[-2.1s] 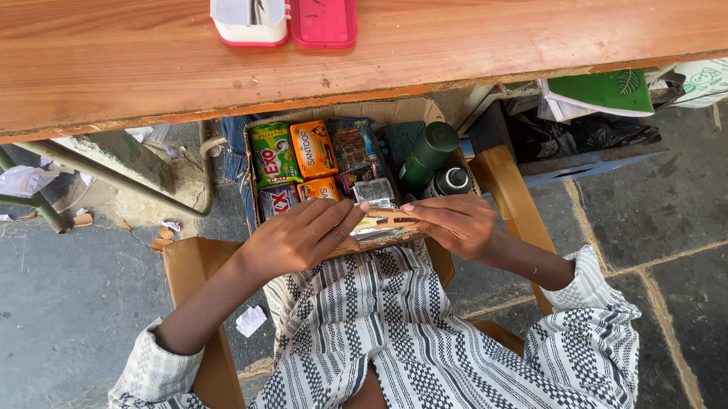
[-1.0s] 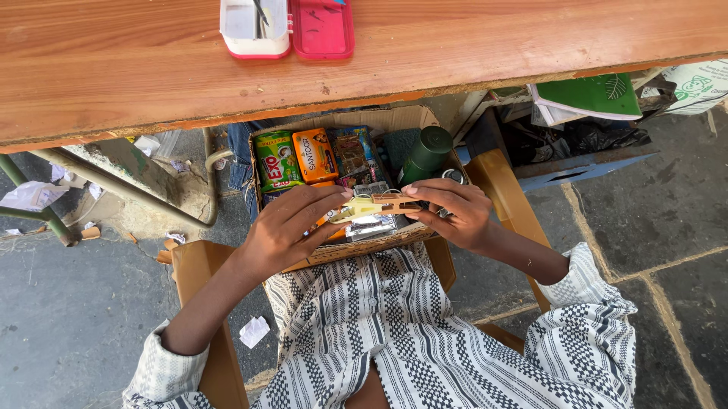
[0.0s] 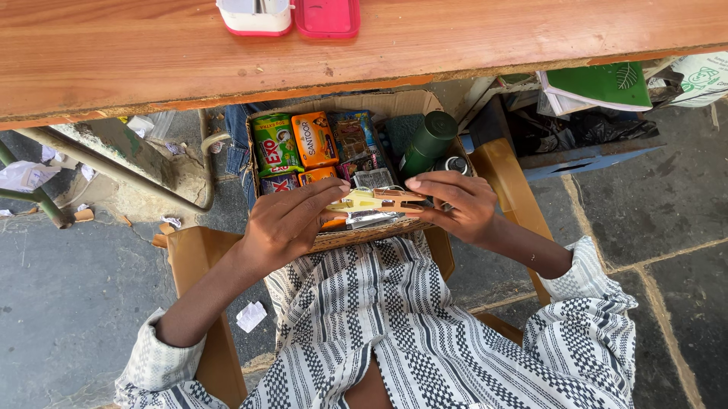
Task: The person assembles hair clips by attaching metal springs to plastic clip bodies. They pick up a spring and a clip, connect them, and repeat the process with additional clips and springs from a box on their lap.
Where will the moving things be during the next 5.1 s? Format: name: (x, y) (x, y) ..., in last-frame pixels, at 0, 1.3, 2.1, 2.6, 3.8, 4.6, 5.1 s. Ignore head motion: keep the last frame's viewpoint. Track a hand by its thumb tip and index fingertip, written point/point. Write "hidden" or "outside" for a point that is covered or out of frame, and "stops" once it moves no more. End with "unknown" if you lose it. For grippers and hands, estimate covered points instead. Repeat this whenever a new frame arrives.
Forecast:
pale yellow plastic clothespin: (357, 201) (343, 193) (308, 138) (306, 105) (314, 85) stops
peach-orange plastic clothespin: (398, 201) (387, 195) (347, 126) (348, 91) (355, 73) stops
light grey plastic clothespin: hidden (450, 188) (422, 163) (407, 143) (457, 49) (431, 112) (424, 107)
left hand: (330, 208)/(342, 186) (313, 197)/(324, 177) (299, 155)/(288, 129) (295, 126)/(279, 92) (311, 105)/(291, 71) stops
right hand: (413, 216)/(416, 186) (454, 183)/(427, 174) (432, 181)/(414, 155) (412, 150)/(401, 129) (489, 35)/(473, 25) (461, 89)/(420, 89) (428, 81)/(383, 91)

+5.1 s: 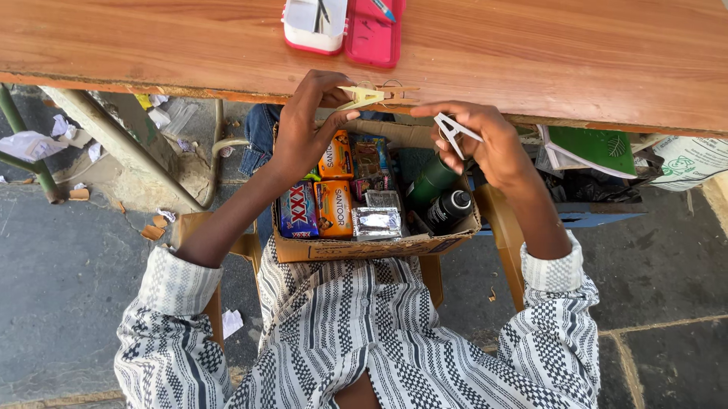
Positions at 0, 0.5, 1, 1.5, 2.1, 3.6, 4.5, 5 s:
pale yellow plastic clothespin: (363, 97) (361, 97) (360, 95) (356, 96) (354, 94) (357, 99) (351, 101) (344, 95)
peach-orange plastic clothespin: (397, 95) (397, 96) (397, 99) (395, 98) (392, 97) (397, 97) (388, 103) (381, 101)
light grey plastic clothespin: (455, 132) (451, 127) (441, 110) (446, 105) (442, 104) (439, 103) (428, 112) (420, 114)
left hand: (357, 115)/(347, 82) (355, 113)/(344, 81) (352, 110)/(342, 74) (347, 109)/(335, 76) (346, 108)/(334, 74) (347, 115)/(339, 83) (339, 116)/(335, 86) (333, 106)/(322, 75)
right hand: (463, 111)/(420, 114) (449, 140)/(441, 109) (438, 120)/(442, 95) (450, 114)/(454, 73) (447, 118)/(471, 61) (449, 115)/(462, 98) (445, 121)/(447, 120) (438, 129)/(453, 143)

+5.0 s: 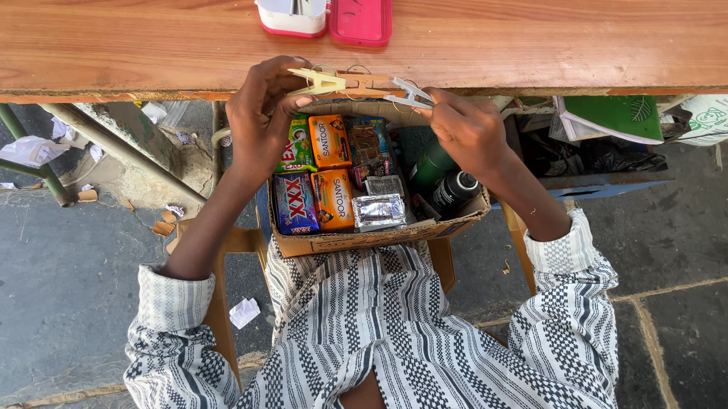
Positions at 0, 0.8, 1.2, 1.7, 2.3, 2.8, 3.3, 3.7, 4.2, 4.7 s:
pale yellow plastic clothespin: (322, 82) (315, 82) (320, 86) (322, 88) (325, 91) (330, 94) (331, 94) (332, 94) (333, 93) (340, 100)
peach-orange plastic clothespin: (364, 85) (358, 84) (361, 94) (364, 93) (366, 94) (371, 97) (373, 96) (373, 96) (375, 97) (382, 99)
left hand: (311, 95)/(295, 61) (304, 97)/(290, 58) (308, 98)/(296, 63) (311, 101)/(297, 68) (315, 106)/(303, 73) (321, 114)/(308, 76) (321, 114)/(308, 77) (324, 113)/(311, 76) (323, 113)/(308, 74) (327, 116)/(318, 79)
right hand: (431, 109)/(448, 124) (420, 107)/(432, 82) (415, 110)/(423, 86) (415, 110)/(427, 78) (424, 107)/(429, 84) (426, 109)/(431, 94) (431, 104)/(435, 90) (423, 106)/(429, 82) (413, 111)/(419, 83) (425, 112)/(431, 82)

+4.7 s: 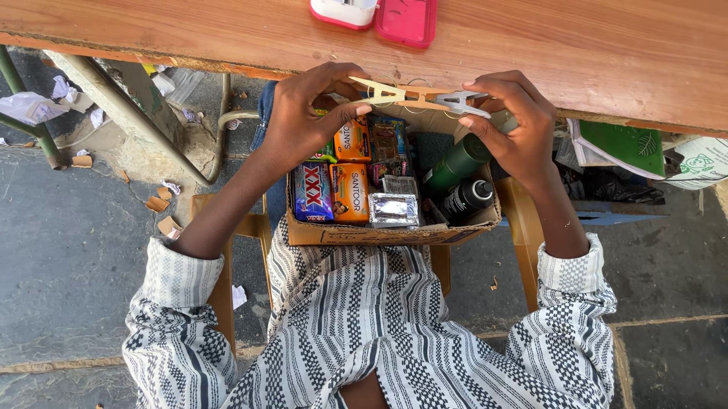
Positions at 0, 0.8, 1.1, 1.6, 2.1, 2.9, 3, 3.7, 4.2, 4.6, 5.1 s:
pale yellow plastic clothespin: (381, 93) (381, 95) (379, 107) (380, 94) (399, 86) (414, 92) (412, 91) (426, 89) (444, 85) (451, 80) (459, 87)
peach-orange plastic clothespin: (422, 98) (422, 94) (418, 109) (412, 61) (408, 42) (408, 40) (407, 35) (412, 32) (409, 30) (410, 31) (406, 58)
light grey plastic clothespin: (461, 102) (490, 88) (465, 80) (466, 61) (459, 63) (451, 101) (444, 107) (462, 110) (478, 104) (484, 111) (484, 109)
left hand: (365, 108)/(363, 70) (365, 113)/(361, 76) (369, 125)/(362, 85) (377, 115)/(368, 97) (404, 120)/(408, 80) (401, 120)/(415, 78) (403, 123)/(416, 79) (399, 101)/(421, 77) (421, 90)/(442, 72) (423, 86)/(446, 68) (436, 90)/(457, 72)
right hand: (460, 117)/(471, 88) (503, 93)/(494, 70) (469, 94)/(479, 71) (465, 74)/(474, 45) (460, 74)/(467, 48) (456, 114)/(466, 86) (450, 124)/(460, 92) (454, 131)/(490, 90) (473, 122)/(503, 102) (496, 120)/(507, 109) (495, 116)/(509, 112)

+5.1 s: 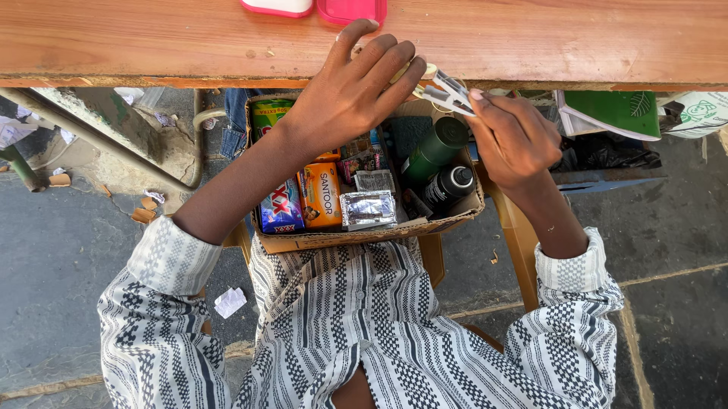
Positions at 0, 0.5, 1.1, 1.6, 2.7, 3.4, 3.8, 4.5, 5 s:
pale yellow plastic clothespin: (421, 75) (423, 81) (428, 88) (430, 96) hidden hidden hidden hidden hidden
peach-orange plastic clothespin: (359, 49) (352, 49) (342, 50) (347, 47) (348, 65) (345, 66) (345, 66) (344, 69) (335, 81)
light grey plastic clothespin: (452, 95) (454, 101) (447, 112) (447, 118) (450, 117) (446, 120) (443, 120) stops
left hand: (397, 80)/(416, 59) (399, 94)/(415, 63) (408, 96)/(417, 76) (406, 102)/(418, 85) (405, 116)/(417, 96) (407, 114)/(412, 105) (402, 110)/(410, 103) (397, 118)/(410, 102) (401, 117)/(416, 97)
right hand: (464, 102)/(478, 97) (469, 109)/(482, 100) (457, 119)/(476, 111) (455, 125)/(474, 118) (464, 125)/(478, 123) (466, 123)/(472, 121) (466, 120)/(468, 119) (458, 130)/(463, 125) (455, 134)/(468, 126)

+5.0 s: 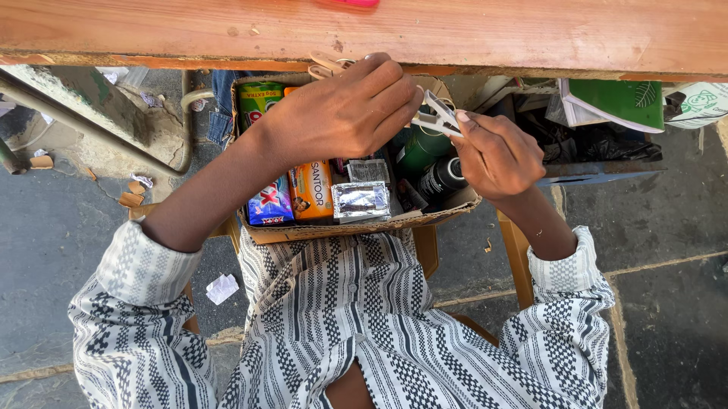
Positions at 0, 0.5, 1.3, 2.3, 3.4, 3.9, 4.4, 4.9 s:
pale yellow plastic clothespin: hidden hidden hidden (382, 119) (367, 143) (351, 131) (363, 138) (349, 162)
peach-orange plastic clothespin: (326, 67) (326, 68) (332, 70) (325, 93) (329, 106) (301, 100) (308, 107) (325, 118)
light grey plastic clothespin: (439, 116) (436, 117) (445, 107) (433, 137) (391, 166) (382, 163) (392, 165) (386, 160)
left hand: (396, 106)/(412, 85) (387, 112)/(410, 88) (403, 114)/(415, 113) (394, 171)/(384, 127) (362, 153)/(368, 111) (326, 127)/(328, 96) (336, 138)/(339, 103) (360, 146)/(343, 102)
right hand: (453, 124)/(466, 117) (450, 120)/(460, 113) (449, 111)/(469, 95) (450, 156)/(454, 141) (408, 173)/(392, 202) (404, 173)/(403, 203) (413, 174)/(406, 205) (403, 172)/(405, 201)

